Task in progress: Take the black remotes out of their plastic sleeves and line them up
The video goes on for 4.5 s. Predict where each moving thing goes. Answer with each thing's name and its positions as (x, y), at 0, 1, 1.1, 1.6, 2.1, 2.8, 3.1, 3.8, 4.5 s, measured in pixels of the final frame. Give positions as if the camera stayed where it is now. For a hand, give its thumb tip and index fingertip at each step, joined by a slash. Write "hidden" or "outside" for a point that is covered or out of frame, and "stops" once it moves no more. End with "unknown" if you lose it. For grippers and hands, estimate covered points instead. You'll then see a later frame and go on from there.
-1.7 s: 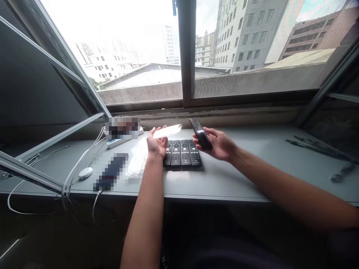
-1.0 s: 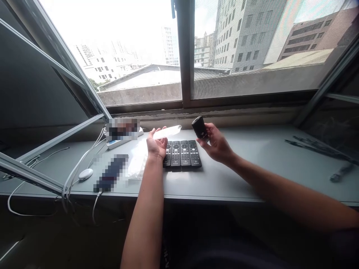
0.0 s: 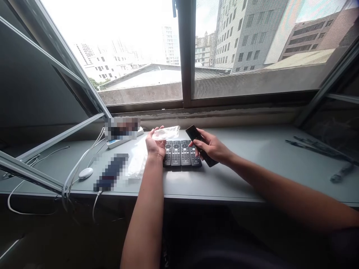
black remote control: (201, 146) (187, 138) (186, 133) (186, 130) (182, 129) (169, 131) (166, 127) (164, 126) (169, 134)
clear plastic sleeve: (165, 133) (157, 130) (159, 131) (164, 127) (163, 127) (165, 129) (168, 128) (168, 128) (172, 136)
left hand: (154, 129)/(157, 126) (173, 128)/(170, 126) (169, 126)/(166, 125) (171, 126)/(171, 126) (171, 127)/(169, 126) (178, 129)/(176, 129) (188, 136)/(189, 135) (186, 136)/(186, 134) (164, 127)/(165, 131)
right hand: (194, 141)/(190, 129) (193, 141)/(192, 135) (196, 135)/(197, 132) (199, 132)/(200, 129) (200, 131)/(201, 127) (196, 138)/(192, 137) (194, 144)/(185, 140) (194, 140)/(187, 136) (195, 138)/(191, 141)

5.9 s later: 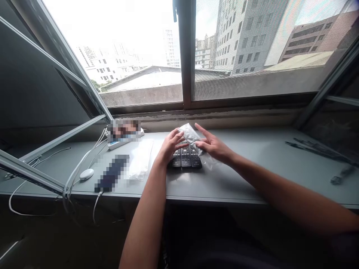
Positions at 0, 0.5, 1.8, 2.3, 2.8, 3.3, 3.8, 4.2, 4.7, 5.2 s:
black remote control: (192, 139) (206, 153) (205, 156) stops
clear plastic sleeve: (196, 143) (207, 156) (208, 164) stops
black remote control: (195, 158) (195, 158) (195, 156) (195, 144) (188, 136) (184, 131) (190, 128) stops
left hand: (185, 132)/(183, 129) (170, 128)/(170, 126) (170, 127)/(171, 127) (170, 127)/(173, 127) (178, 129)/(178, 127) (169, 125)/(170, 123) (163, 140)/(159, 144) (162, 142)/(159, 145) (162, 142)/(159, 145) (161, 142)/(155, 146)
right hand: (195, 144)/(195, 125) (202, 150)/(201, 140) (195, 176)/(188, 153) (194, 148)/(189, 144) (193, 149)/(189, 141) (195, 140)/(198, 139) (199, 135)/(202, 133) stops

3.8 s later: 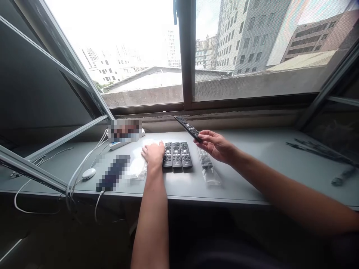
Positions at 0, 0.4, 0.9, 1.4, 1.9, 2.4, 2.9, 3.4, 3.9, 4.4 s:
black remote control: (188, 129) (188, 128) (188, 128) (188, 128) (197, 128) (202, 130) (200, 134) (202, 133) (205, 135) (201, 136)
clear plastic sleeve: (139, 160) (138, 159) (138, 159) (138, 159) (152, 125) (165, 135) (165, 140) (160, 136) stops
left hand: (163, 141)/(160, 144) (163, 142)/(160, 145) (163, 142)/(159, 146) (161, 142)/(156, 146) (160, 133)/(146, 115) (161, 130)/(158, 124) (161, 135)/(162, 128) (153, 135)/(158, 125) (164, 134)/(162, 126) (165, 136)/(161, 126)
right hand: (199, 136)/(202, 134) (199, 136)/(202, 133) (199, 136)/(201, 134) (199, 136)/(201, 134) (199, 140)/(197, 133) (202, 137)/(197, 133) (202, 132)/(198, 133) (205, 131)/(196, 130) (206, 130)/(198, 130) (205, 133)/(198, 133)

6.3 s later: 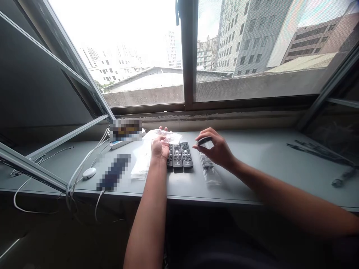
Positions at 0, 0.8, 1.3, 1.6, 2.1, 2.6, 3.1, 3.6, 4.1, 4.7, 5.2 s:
black remote control: (205, 140) (204, 142) (198, 148) (198, 148) (198, 149) (199, 151) (199, 150) (187, 142) (185, 138) (182, 139) (186, 137)
clear plastic sleeve: (163, 137) (161, 136) (161, 136) (163, 136) (163, 136) (165, 130) (175, 127) (161, 128) (171, 124) (169, 129) (174, 125)
left hand: (166, 137)/(160, 126) (165, 135)/(159, 125) (162, 133)/(158, 126) (164, 133)/(159, 124) (164, 133)/(160, 125) (175, 132)/(171, 121) (189, 137)/(188, 127) (172, 129)/(167, 120) (181, 131)/(181, 125) (169, 127)/(170, 121) (182, 131)/(183, 125)
right hand: (194, 147)/(196, 142) (194, 146)/(191, 140) (193, 145)/(192, 140) (193, 145)/(190, 142) (193, 146)/(191, 143) (192, 148)/(188, 144) (193, 146)/(190, 136) (191, 147)/(191, 149) (191, 144)/(190, 145) (189, 147)/(189, 148) (191, 144)/(189, 143)

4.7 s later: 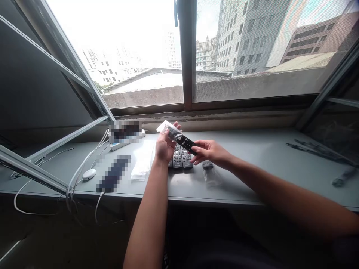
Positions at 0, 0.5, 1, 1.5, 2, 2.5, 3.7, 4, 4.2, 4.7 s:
black remote control: (182, 140) (186, 138) (186, 134) (184, 137) (187, 134) (186, 132) (182, 138) (180, 136) (179, 134) (178, 130)
clear plastic sleeve: (169, 130) (174, 126) (173, 124) (170, 126) (171, 126) (176, 126) (170, 136) (173, 133) (177, 132) (181, 133)
left hand: (169, 128)/(170, 122) (181, 131)/(183, 126) (177, 129)/(182, 129) (168, 128)/(171, 131) (170, 127)/(176, 135) (177, 129)/(181, 139) (167, 128)/(172, 130) (178, 127)/(182, 132) (188, 133)/(191, 134) (195, 140)/(194, 133)
right hand: (189, 148)/(189, 149) (191, 145)/(189, 143) (192, 142)/(191, 142) (191, 144)/(190, 144) (196, 137)/(193, 140) (197, 136)/(195, 135) (192, 145)/(190, 141) (192, 147)/(191, 142) (192, 146)/(191, 139) (195, 146)/(194, 142)

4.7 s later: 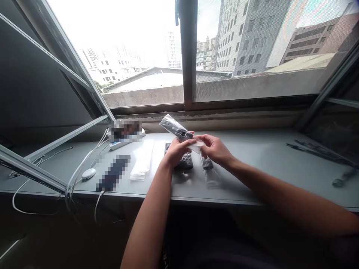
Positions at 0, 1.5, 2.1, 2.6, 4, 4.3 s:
black remote control: (178, 130) (176, 132) (174, 138) (178, 136) (195, 149) (194, 150)
clear plastic sleeve: (181, 132) (178, 134) (177, 140) (180, 140) (197, 150) (195, 151)
left hand: (195, 140)/(194, 133) (184, 132)/(186, 128) (170, 130)/(173, 127) (179, 130)/(182, 125) (176, 132)/(171, 124) (174, 132)/(172, 127)
right hand: (195, 145)/(194, 142) (193, 145)/(187, 148) (198, 135)/(200, 146) (192, 151)/(186, 155) (194, 146)/(190, 148) (194, 149)/(190, 151)

